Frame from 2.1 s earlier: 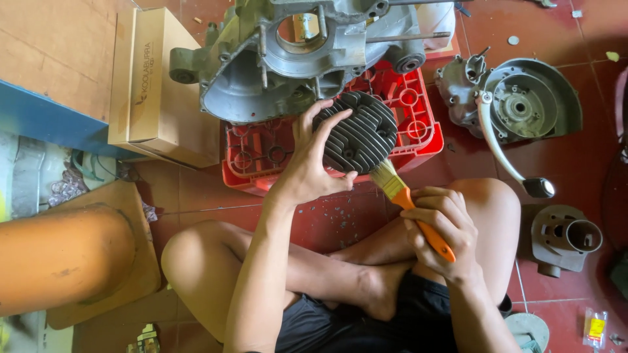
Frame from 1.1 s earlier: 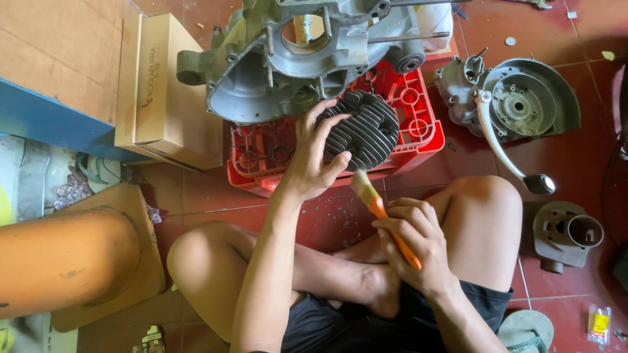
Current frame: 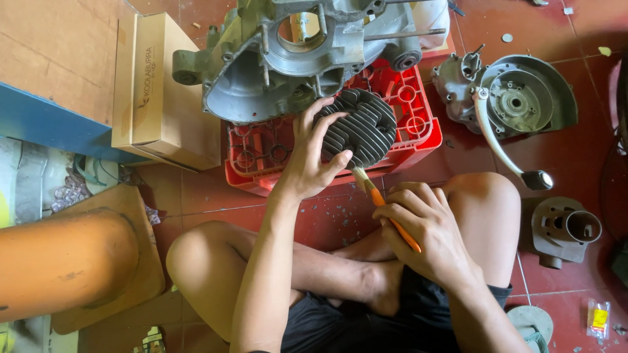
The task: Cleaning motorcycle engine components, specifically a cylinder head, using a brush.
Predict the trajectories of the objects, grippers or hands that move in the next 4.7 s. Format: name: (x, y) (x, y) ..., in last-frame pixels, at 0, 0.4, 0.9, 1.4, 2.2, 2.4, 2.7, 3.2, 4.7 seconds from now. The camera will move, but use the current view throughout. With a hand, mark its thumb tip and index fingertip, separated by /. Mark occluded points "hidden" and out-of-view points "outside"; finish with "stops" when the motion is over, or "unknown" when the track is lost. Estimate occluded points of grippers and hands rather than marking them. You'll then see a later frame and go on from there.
orange-handled paintbrush: (383, 206) (399, 200) (387, 198) (395, 201) (404, 198) (416, 197) (408, 197) (418, 200) (420, 203)
left hand: (354, 157)/(349, 113) (350, 143)/(350, 114) (346, 140)/(348, 114) (345, 140)/(348, 113) (344, 137)/(342, 109) (343, 135)/(344, 107) (342, 133)/(345, 106) (369, 166)/(343, 104) (352, 163)/(346, 109)
right hand: (383, 217)/(377, 217) (400, 208)/(399, 198) (388, 210)/(388, 202) (395, 214)/(392, 204) (405, 205)/(404, 201) (413, 208)/(415, 200) (406, 206)/(406, 200) (416, 213)/(419, 205) (419, 219)/(423, 211)

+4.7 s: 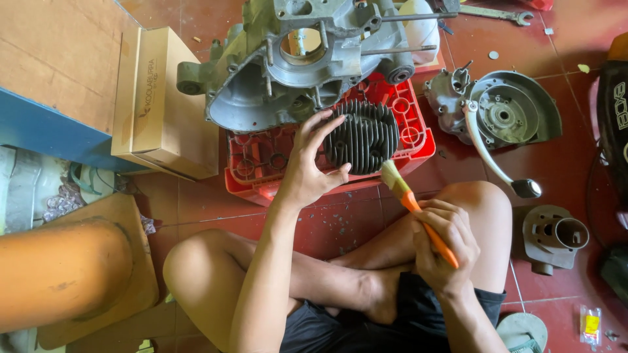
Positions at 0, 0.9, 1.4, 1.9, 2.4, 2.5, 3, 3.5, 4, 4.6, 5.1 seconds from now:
round finned cylinder head: (360, 137) (360, 138) (358, 139) (361, 137) (367, 136) (366, 136) (368, 136) (367, 135) (369, 134) (367, 136) (372, 140)
orange-handled paintbrush: (414, 208) (384, 212) (421, 174) (396, 137) (417, 157) (418, 157) (377, 189) (399, 205) (401, 202) (409, 206) (444, 198)
left hand: (349, 171)/(343, 120) (352, 168)/(342, 120) (346, 169)/(344, 143) (357, 170)/(346, 146) (360, 162)/(352, 146) (358, 161)/(349, 148) (355, 181)/(352, 136) (358, 175)/(354, 143) (366, 171)/(352, 144) (395, 161)/(354, 133) (369, 172)/(358, 131)
right hand: (413, 223)/(417, 215) (384, 230)/(382, 218) (427, 184)/(423, 173) (410, 111)/(408, 111) (427, 140)/(436, 133) (429, 142)/(437, 138) (366, 188)/(371, 185) (401, 213)/(404, 208) (397, 212)/(398, 206) (405, 208)/(407, 208) (448, 203)/(447, 196)

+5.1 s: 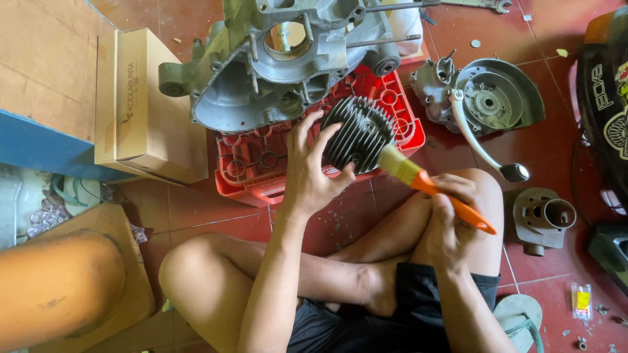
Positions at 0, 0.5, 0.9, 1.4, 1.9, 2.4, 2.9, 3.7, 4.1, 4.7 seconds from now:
orange-handled paintbrush: (432, 187) (452, 153) (389, 141) (432, 134) (460, 141) (464, 139) (412, 151) (382, 154) (400, 161) (403, 198)
left hand: (356, 166)/(342, 126) (366, 172)/(339, 111) (361, 171)/(320, 108) (362, 172)/(325, 112) (358, 172)/(323, 109) (332, 155)/(352, 131) (372, 165)/(344, 119) (356, 167)/(346, 114) stops
right hand: (436, 192)/(435, 186) (454, 157)/(455, 154) (380, 157)/(385, 139) (440, 141)/(440, 127) (472, 139)/(471, 135) (469, 150)/(479, 139) (407, 163)/(418, 151) (377, 164)/(373, 152) (395, 168)/(398, 159) (396, 197)/(403, 193)

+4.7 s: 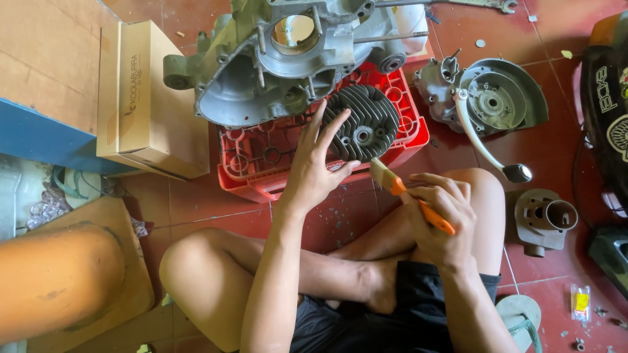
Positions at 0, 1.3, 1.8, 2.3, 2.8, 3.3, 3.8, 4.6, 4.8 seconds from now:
orange-handled paintbrush: (407, 195) (382, 200) (380, 202) (392, 198) (399, 198) (406, 197) (409, 193) (409, 195) (406, 200)
left hand: (360, 164)/(351, 109) (352, 162)/(349, 104) (350, 160)/(349, 103) stops
right hand: (400, 194)/(407, 191) (376, 207)/(378, 201) (378, 214)/(375, 197) (389, 212)/(387, 196) (394, 211)/(394, 194) (401, 211)/(403, 193) (405, 206)/(407, 189) (405, 207)/(403, 192) (403, 213)/(401, 197)

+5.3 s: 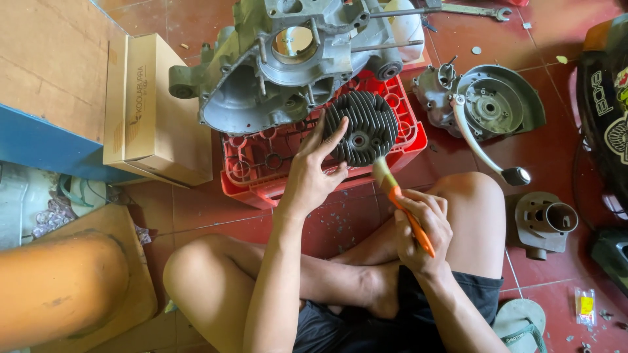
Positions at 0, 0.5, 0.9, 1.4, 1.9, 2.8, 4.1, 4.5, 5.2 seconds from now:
round finned cylinder head: (360, 128) (359, 128) (359, 131) (362, 131) (364, 130) (365, 129) (355, 149) (344, 141) (359, 148)
orange-handled paintbrush: (399, 201) (412, 195) (455, 166) (421, 134) (432, 180) (436, 193) (355, 179) (373, 222) (395, 197)
left hand: (345, 163)/(349, 115) (344, 163)/(348, 117) (344, 164)/(349, 115) (341, 165)/(351, 120) (372, 165)/(361, 133) (375, 166)/(359, 144) (307, 153)/(328, 155) (296, 154)/(308, 133) (320, 161)/(326, 141)
right hand: (397, 211)/(396, 195) (409, 204)/(408, 190) (443, 184)/(438, 165) (391, 150)/(413, 139) (441, 188)/(432, 172) (439, 191)/(436, 183) (346, 191)/(347, 173) (367, 234)/(361, 223) (393, 215)/(388, 194)

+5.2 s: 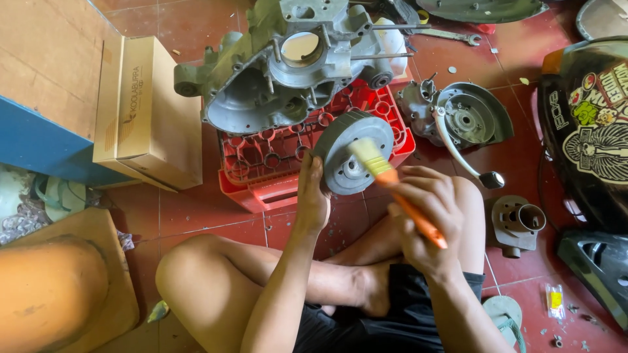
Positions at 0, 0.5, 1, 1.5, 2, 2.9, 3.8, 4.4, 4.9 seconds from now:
orange-handled paintbrush: (394, 187) (405, 194) (405, 203) (409, 205) (384, 199) (421, 203) (393, 195) (387, 204) (388, 195)
left hand: (317, 162)/(322, 146) (325, 162)/(326, 148) (325, 164)/(331, 166) (325, 165)/(332, 167) (321, 164)/(335, 163) (301, 162)/(316, 146) (309, 161)/(320, 142) (318, 164)/(327, 150) (324, 168)/(332, 158)
right hand: (392, 204)/(388, 184) (409, 208)/(400, 190) (405, 207)/(395, 196) (404, 211)/(395, 201) (388, 208)/(379, 195) (424, 197)/(415, 199) (397, 198)/(388, 193) (380, 217)/(378, 203) (383, 228)/(380, 201)

